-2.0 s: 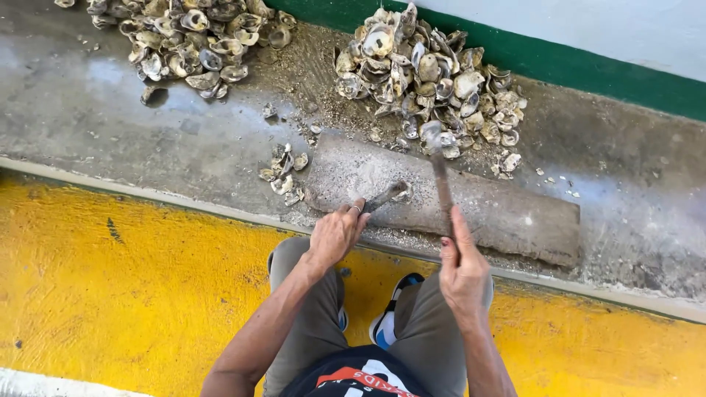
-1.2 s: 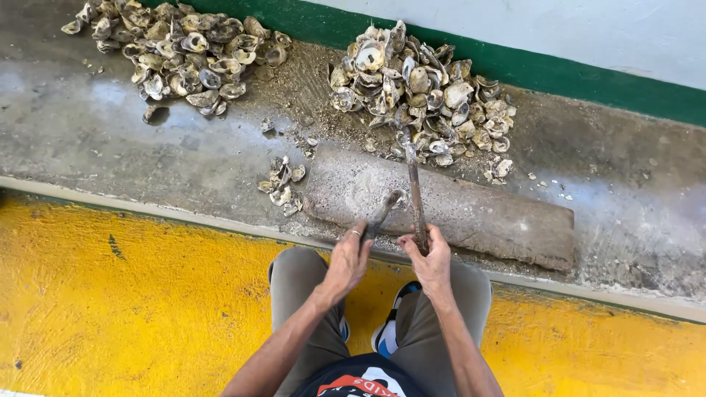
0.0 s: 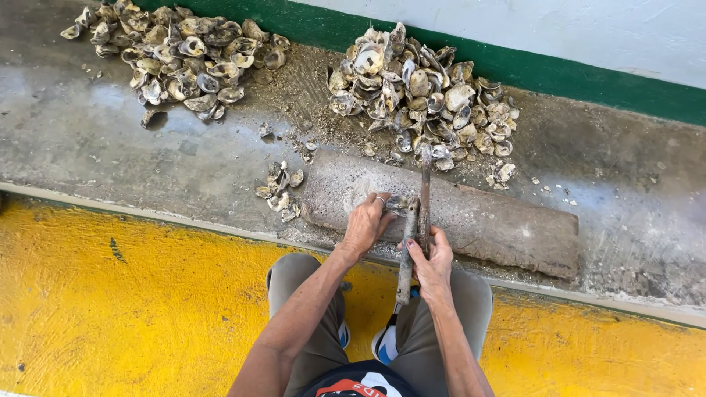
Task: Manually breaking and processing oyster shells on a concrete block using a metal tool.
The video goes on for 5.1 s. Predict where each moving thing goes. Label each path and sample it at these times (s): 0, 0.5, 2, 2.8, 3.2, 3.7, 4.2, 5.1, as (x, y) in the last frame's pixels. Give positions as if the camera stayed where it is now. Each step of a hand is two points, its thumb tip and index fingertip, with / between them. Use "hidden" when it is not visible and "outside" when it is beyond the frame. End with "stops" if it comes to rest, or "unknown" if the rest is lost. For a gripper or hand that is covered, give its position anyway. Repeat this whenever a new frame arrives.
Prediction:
hammer with rusty brown handle: (425, 198) (436, 198) (438, 204) (446, 203) (442, 197) (416, 185) (404, 184) (451, 181)
gray metal punch tool: (407, 251) (417, 250) (420, 249) (423, 249) (424, 242) (413, 237) (399, 226) (394, 224)
gray-brown oyster shell: (394, 204) (341, 164) hidden hidden hidden hidden hidden hidden
dark bluish oyster shell: (404, 142) (404, 142) (407, 137) (404, 185) (397, 200) stops
left hand: (391, 214)/(387, 194) (339, 170)/(329, 169) (394, 158)/(410, 149) (398, 180)/(399, 176) (390, 193)/(392, 192) (392, 197)/(391, 185) (402, 242)/(394, 221) (392, 236)/(391, 215)
right hand: (409, 240)/(416, 228) (419, 238)/(425, 231) (423, 238)/(426, 232) (427, 240)/(434, 230) (424, 234)/(436, 221) (410, 227)/(425, 212) (411, 223)/(418, 210) (453, 237)/(469, 207)

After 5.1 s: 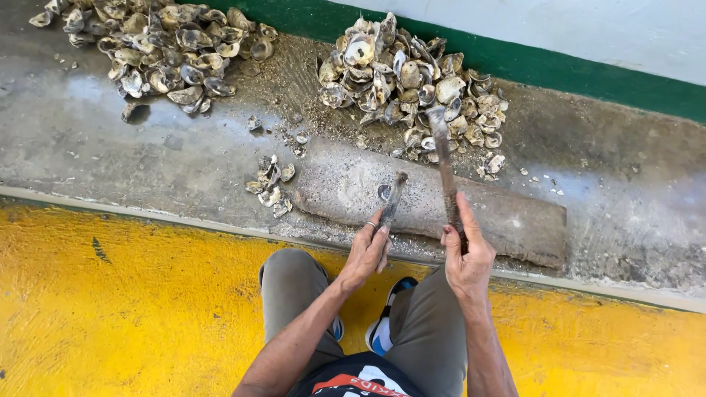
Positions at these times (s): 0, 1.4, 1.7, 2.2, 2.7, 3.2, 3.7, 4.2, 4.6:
hammer with rusty brown handle: (446, 171) (415, 197) (437, 174) (410, 183) (414, 183) (420, 181) (408, 179) (431, 183) (432, 180)
gray metal punch tool: (388, 215) (388, 215) (388, 213) (394, 218) (403, 224) (410, 223) (403, 227) (423, 222) (423, 219)
dark bluish oyster shell: (385, 193) (385, 193) (385, 193) (385, 193) (386, 194) (380, 188) (379, 185) (314, 127) hidden
left hand: (386, 227)/(385, 206) (384, 228)/(382, 211) (384, 226)/(380, 208) (395, 230)/(392, 212) (396, 196)/(380, 181) (388, 192)/(389, 184) (381, 186)/(382, 180) (308, 130)/(318, 136) (315, 92)/(320, 89)
right hand: (448, 228)/(464, 197) (423, 232)/(427, 205) (443, 225)/(455, 196) (405, 221)/(419, 200) (404, 223)/(419, 200) (408, 223)/(426, 198) (401, 229)/(422, 200) (423, 220)/(439, 199) (423, 218)/(438, 198)

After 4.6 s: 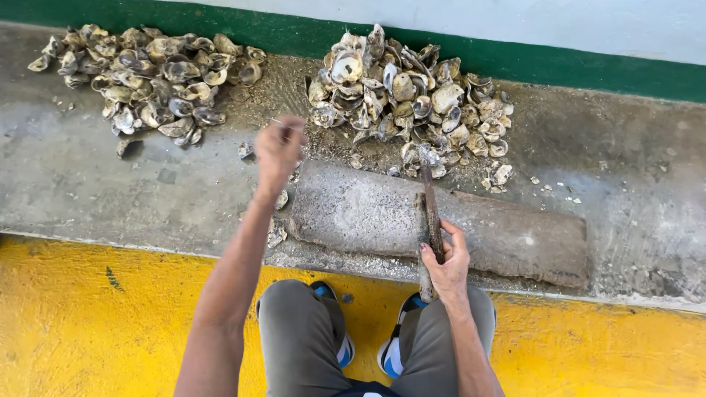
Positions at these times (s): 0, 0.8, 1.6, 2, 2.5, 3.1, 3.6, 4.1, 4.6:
hammer with rusty brown handle: (430, 204) (438, 201) (419, 203) (408, 208) (406, 210) (411, 236) (418, 224) (427, 226) (420, 231)
gray metal punch tool: (424, 246) (430, 245) (420, 251) (413, 255) (406, 261) (380, 253) (378, 251) stops
gray rough oyster shell: hidden (386, 181) (388, 231) (386, 233) (381, 236) stops
left hand: (298, 126)/(303, 122) (376, 194)/(376, 183) (385, 250)/(381, 229) (384, 251)/(379, 230) (417, 292)/(397, 258) (376, 271)/(372, 245) (377, 270)/(367, 244) stops
right hand: (423, 246)/(438, 223) (429, 245)/(446, 221) (418, 249)/(429, 223) (411, 255)/(422, 227) (406, 255)/(418, 230) (424, 268)/(427, 238) (434, 268)/(436, 237) (446, 270)/(446, 243) (435, 267)/(436, 236)

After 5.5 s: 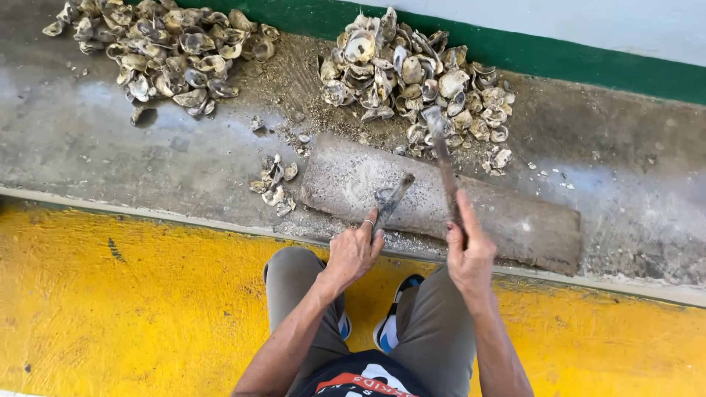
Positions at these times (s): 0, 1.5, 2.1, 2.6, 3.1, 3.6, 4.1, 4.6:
hammer with rusty brown handle: (447, 171) (437, 174) (427, 180) (428, 183) (446, 181) (447, 178) (431, 175) (425, 176)
gray metal punch tool: (386, 211) (425, 224) (419, 227) (419, 228) (425, 225) (426, 223) (419, 224) (417, 226)
small cream oyster shell: hidden hidden hidden (404, 146) (418, 135) (419, 142) (391, 186) (390, 187)
left hand: (381, 233)/(372, 206) (377, 193)/(375, 181) (360, 191)/(358, 197) (300, 86)/(306, 82) (417, 146)/(414, 123) (408, 146)/(411, 143) (386, 178)/(384, 181) (379, 179)/(382, 181)
right hand: (451, 225)/(464, 198) (423, 218)/(436, 201) (416, 221)/(430, 205) (416, 219)/(431, 205) (426, 215)/(438, 204) (428, 213)/(438, 202) (418, 217)/(427, 200) (415, 218)/(427, 200)

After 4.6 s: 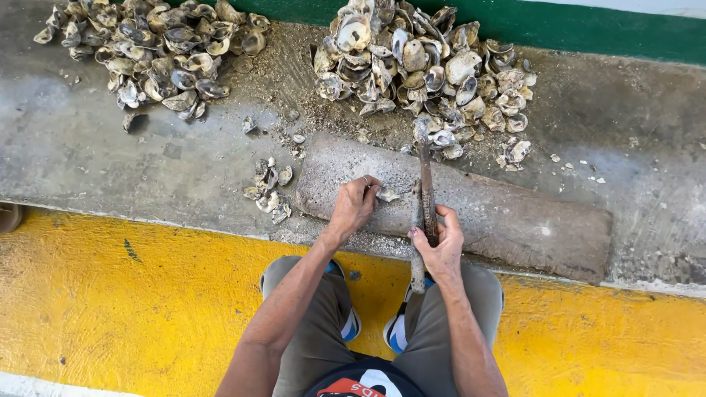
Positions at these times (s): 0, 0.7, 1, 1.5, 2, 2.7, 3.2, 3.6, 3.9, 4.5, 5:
hammer with rusty brown handle: (426, 182) (423, 182) (419, 182) (416, 183) (417, 191) (417, 200) (411, 206) (439, 189) (429, 205) (416, 195) (421, 190)
gray metal punch tool: (418, 237) (417, 236) (414, 237) (411, 238) (398, 232) (390, 230) (389, 231) (387, 231) (388, 237) (403, 235) (415, 237)
left hand: (376, 186)/(379, 187) (375, 189)/(377, 189) (375, 191)/(377, 190) (408, 257)/(401, 229) (397, 258)/(387, 218) (386, 253)/(383, 217) (386, 256)/(383, 221) (384, 255)/(380, 222) (381, 256)/(380, 223) (401, 263)/(393, 227) (388, 207)/(377, 189)
right hand: (415, 229)/(429, 208) (413, 229)/(429, 208) (410, 230)/(427, 208) (408, 228)/(424, 207) (431, 237)/(438, 209) (432, 239)/(434, 208) (428, 241)/(428, 212) (451, 242)/(458, 212) (447, 247)/(447, 219) (418, 236)/(430, 217) (415, 235)/(429, 212)

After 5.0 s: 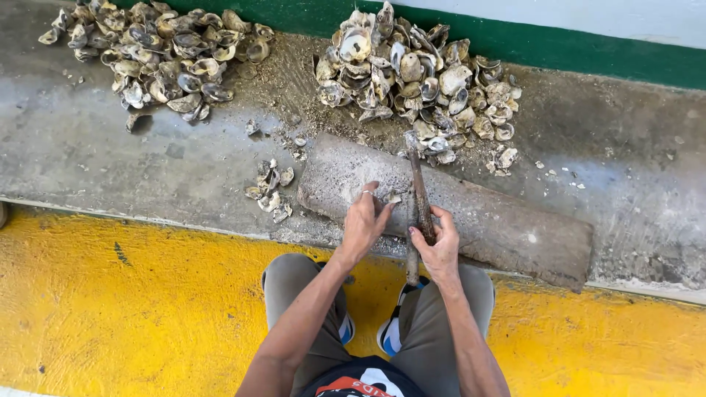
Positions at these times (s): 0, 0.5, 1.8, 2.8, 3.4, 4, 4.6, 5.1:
hammer with rusty brown handle: (419, 187) (429, 185) (441, 189) (457, 190) (456, 185) (452, 183) (417, 180) (412, 179)
gray metal punch tool: (413, 233) (419, 235) (426, 231) (433, 232) (433, 230) (431, 229) (411, 231) (405, 231)
small cream oyster shell: (393, 198) (399, 202) (380, 192) (154, 111) stops
round white oyster shell: hidden hidden hidden (424, 130) (434, 134) (388, 180) (384, 200) (383, 201)
left hand: (387, 202)/(377, 185) (392, 198)/(390, 196) (371, 190)/(372, 185) (402, 133)/(401, 132) (428, 146)/(417, 131) (381, 172)/(379, 175) (379, 194)/(376, 190) (379, 193)/(368, 186)
right hand: (412, 230)/(426, 209) (416, 231)/(431, 207) (425, 227)/(443, 208) (434, 226)/(454, 211) (433, 225)/(456, 207) (430, 223)/(449, 205) (408, 225)/(423, 202) (402, 224)/(417, 203)

